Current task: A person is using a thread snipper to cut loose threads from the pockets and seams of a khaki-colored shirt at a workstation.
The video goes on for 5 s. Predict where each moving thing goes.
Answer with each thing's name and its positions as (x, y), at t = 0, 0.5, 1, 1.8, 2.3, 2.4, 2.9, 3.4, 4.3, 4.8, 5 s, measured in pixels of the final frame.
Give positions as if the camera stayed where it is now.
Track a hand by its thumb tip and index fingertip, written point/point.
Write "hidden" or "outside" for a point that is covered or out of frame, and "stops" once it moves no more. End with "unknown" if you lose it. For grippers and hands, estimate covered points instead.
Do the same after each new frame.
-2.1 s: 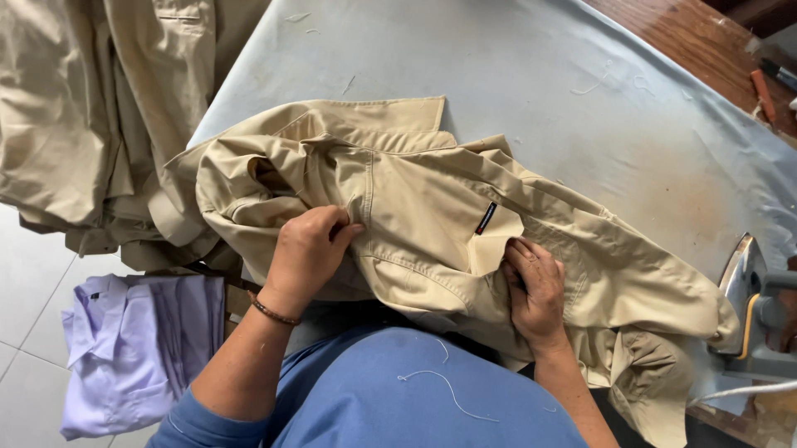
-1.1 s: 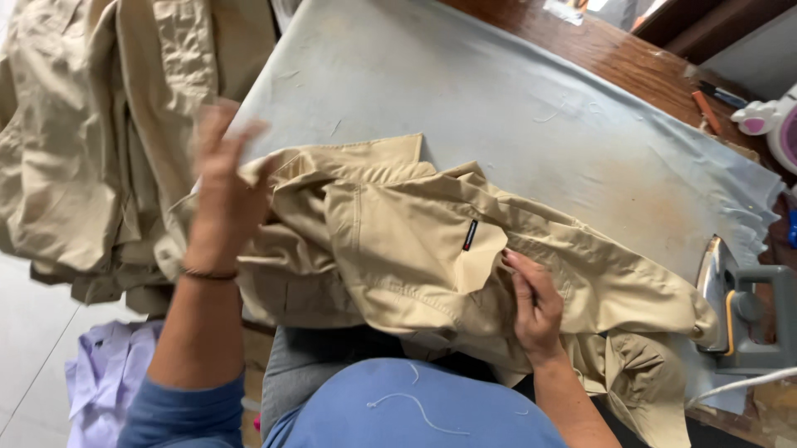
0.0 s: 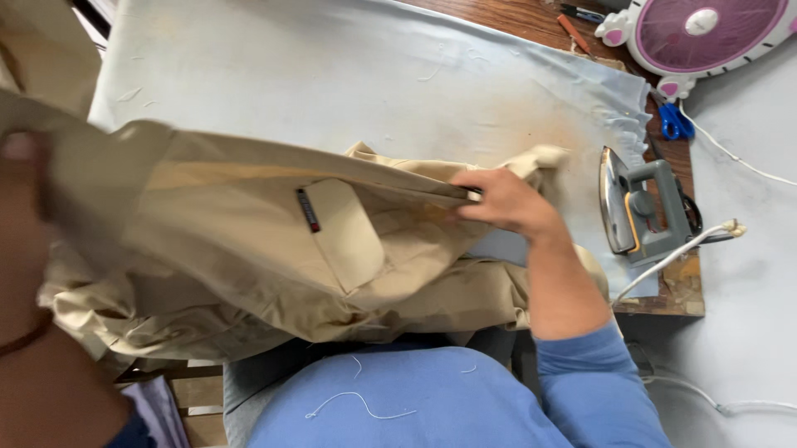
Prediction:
khaki shirt with dark lining: (324, 243) (379, 269) (328, 282) (366, 116) (388, 17) (374, 107) (380, 126) (378, 133) (343, 130) (355, 137) (354, 129)
small black thread snipper: (471, 193) (582, 201) hidden hidden hidden (623, 170) (584, 175) (542, 181) (494, 180) (467, 180) hidden
right hand: (455, 222)/(451, 208) (560, 207)/(577, 216) (353, 249)/(327, 195) unknown

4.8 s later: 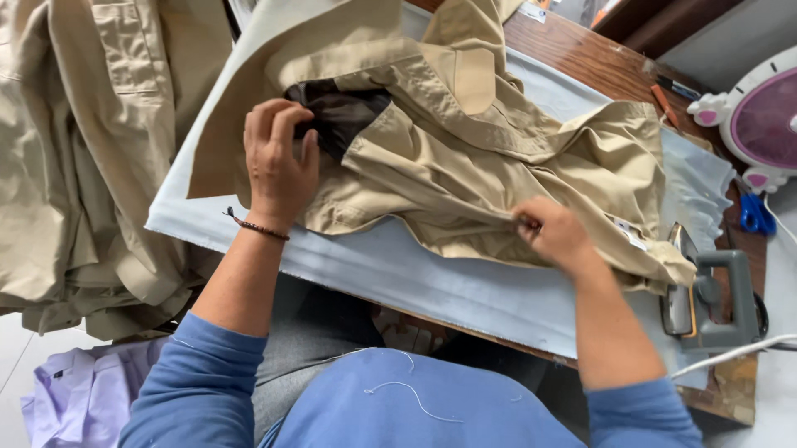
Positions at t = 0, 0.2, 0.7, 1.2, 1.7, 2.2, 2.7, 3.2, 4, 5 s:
khaki shirt with dark lining: (436, 162) (436, 154) (458, 116) (439, 196) (438, 194) (438, 201) stops
small black thread snipper: (528, 224) hidden hidden hidden (505, 219) (521, 243) (490, 219) (463, 197) (480, 198) (476, 210)
left hand: (309, 137)/(310, 124) (392, 220)/(379, 199) (381, 202)/(388, 194) (389, 244)/(401, 207) (408, 184)/(414, 172) (387, 201)/(385, 191) (427, 171)/(425, 176) (426, 255)/(420, 248) (441, 189)/(444, 191) (432, 204)/(428, 205)
right hand: (529, 234)/(515, 226) (572, 169)/(543, 169) (500, 185)/(513, 141) (695, 207)/(737, 150) (487, 217)/(500, 208) (502, 245)/(504, 247) (488, 159)/(475, 150) (440, 207)/(449, 204) (465, 209)/(474, 185) (464, 212)/(471, 202)

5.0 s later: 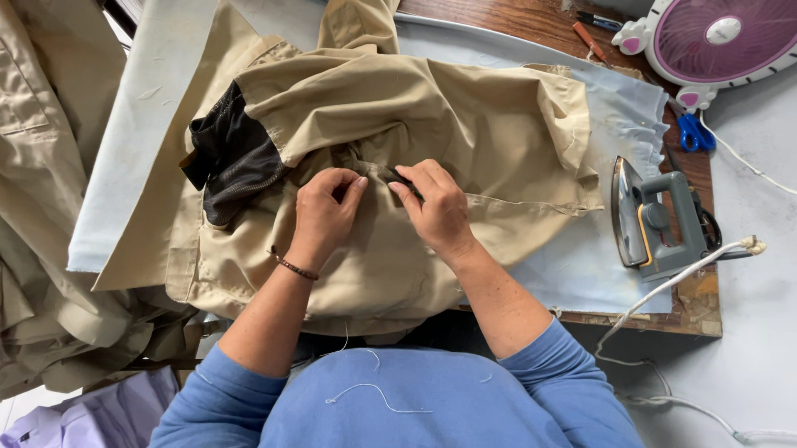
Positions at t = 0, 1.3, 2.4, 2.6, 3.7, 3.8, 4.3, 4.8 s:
khaki shirt with dark lining: (374, 187) (385, 156) (374, 157) (397, 163) (410, 163) stops
small black thread snipper: (406, 184) (477, 223) hidden hidden (588, 255) (590, 251) (583, 251) (578, 246)
left hand: (363, 187)/(360, 190) (426, 221)/(417, 178) (354, 156)/(349, 151) (374, 179)/(351, 153) (555, 254)/(561, 244) (555, 253)/(559, 245) (559, 233)/(550, 237) (566, 232)/(557, 235)
right hand: (394, 189)/(400, 177) (463, 213)/(451, 190) (520, 193)/(549, 169) (616, 248)/(636, 230) (570, 255)/(569, 259) (570, 249)/(568, 253) (573, 258)/(582, 247) (571, 250)/(574, 251)

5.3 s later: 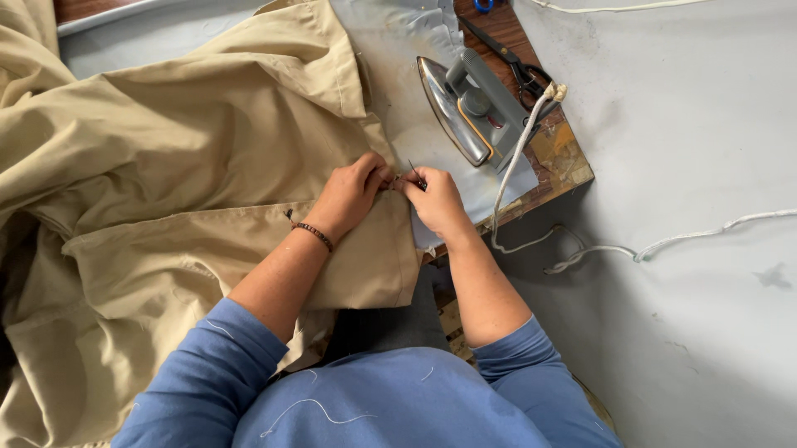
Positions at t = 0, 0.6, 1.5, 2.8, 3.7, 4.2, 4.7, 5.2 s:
khaki shirt with dark lining: (168, 205) (169, 207) (170, 217) (113, 273) (159, 258) (163, 259) (167, 254) (164, 251)
small black thread snipper: (418, 179) (435, 181) (444, 198) (396, 248) (376, 202) (294, 233) (320, 209) hidden
left hand: (387, 175)/(383, 180) (396, 191)/(398, 187) (345, 205)/(346, 237) (190, 374)/(204, 369) (239, 346)/(202, 270) (238, 346)/(203, 271) (238, 345)/(202, 270) (60, 285)/(5, 264)
right hand: (398, 190)/(401, 193) (410, 193)/(413, 198) (413, 203)/(431, 201) (381, 259)/(367, 255) (369, 208)/(366, 197) (278, 251)/(281, 245) (297, 220)/(304, 230) (298, 177)/(303, 168)

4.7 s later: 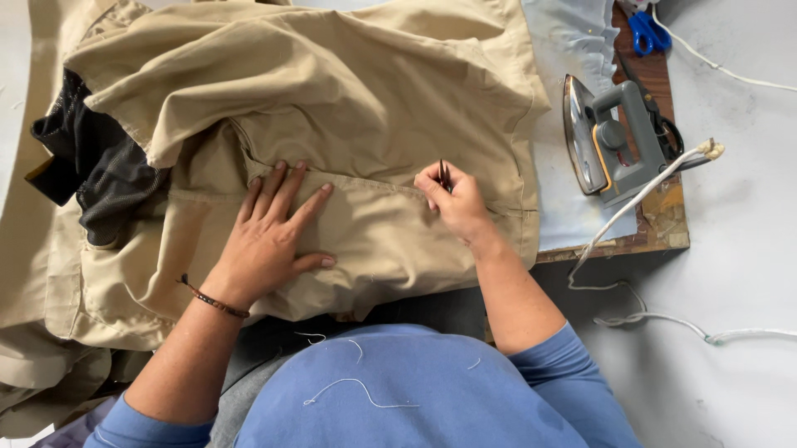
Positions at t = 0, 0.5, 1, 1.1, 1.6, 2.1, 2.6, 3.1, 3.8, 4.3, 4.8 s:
khaki shirt with dark lining: (299, 168) (299, 165) (295, 168) (300, 174) (296, 186) (296, 186) (278, 186) (274, 170) (290, 175) (277, 163) (296, 154)
small black thread snipper: (445, 178) hidden hidden hidden (462, 196) (448, 195) (438, 141) (439, 133) (428, 79) (392, 106) (357, 133)
left hand: (332, 272)/(331, 193) (226, 158)/(206, 121) (175, 240)/(176, 233) (170, 265)/(175, 264) (285, 204)/(279, 169) (262, 245)/(266, 251) (209, 182)/(205, 180) (220, 164)/(222, 162) (282, 166)/(272, 136) (260, 119)/(203, 34) (193, 46)/outside
right hand: (420, 181)/(421, 192) (444, 141)/(453, 134) (580, 150)/(566, 151) (553, 230)/(542, 231) (438, 199)/(434, 189) (435, 194)/(439, 190) (429, 141)/(446, 92) (403, 141)/(406, 141) (419, 116)/(415, 95) (398, 41)/(391, 31) (374, 143)/(356, 126)

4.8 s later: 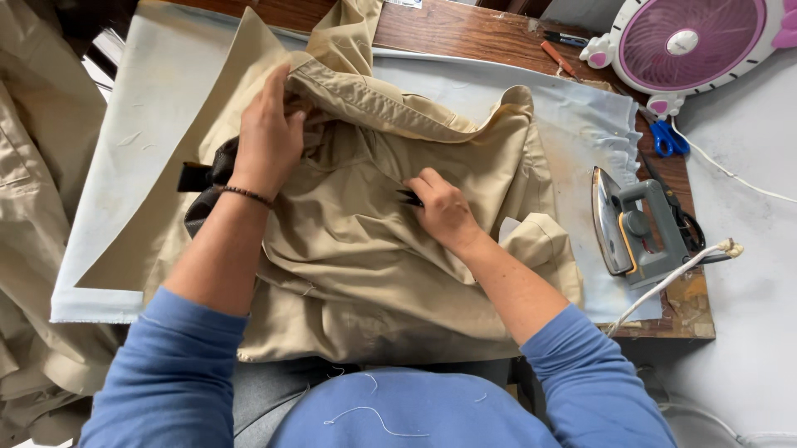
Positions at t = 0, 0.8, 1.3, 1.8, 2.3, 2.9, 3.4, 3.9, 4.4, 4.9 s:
khaki shirt with dark lining: (361, 212) (361, 221) (384, 282) (363, 267) (362, 259) (368, 261) (369, 255) (371, 256) (363, 264) (357, 264)
small black thread snipper: (410, 198) (518, 159) (660, 162) hidden hidden (426, 241) (424, 241) (431, 239) (360, 209) (366, 192)
left hand: (298, 121)/(289, 75) (280, 170)/(254, 148) (290, 286)/(290, 217) (329, 302)/(317, 215) (334, 347)/(317, 245) (356, 229)/(347, 229) (357, 225)/(346, 224) (348, 218)/(339, 221) (312, 222)/(314, 224) (317, 237)/(313, 239)
right hand: (423, 207)/(410, 192) (488, 179)/(493, 178) (612, 178)/(630, 162) (448, 248)/(437, 222) (395, 337)/(366, 329) (410, 247)/(400, 244) (406, 246)/(399, 245) (409, 246)/(404, 242) (340, 222)/(352, 213) (346, 209)/(350, 212)

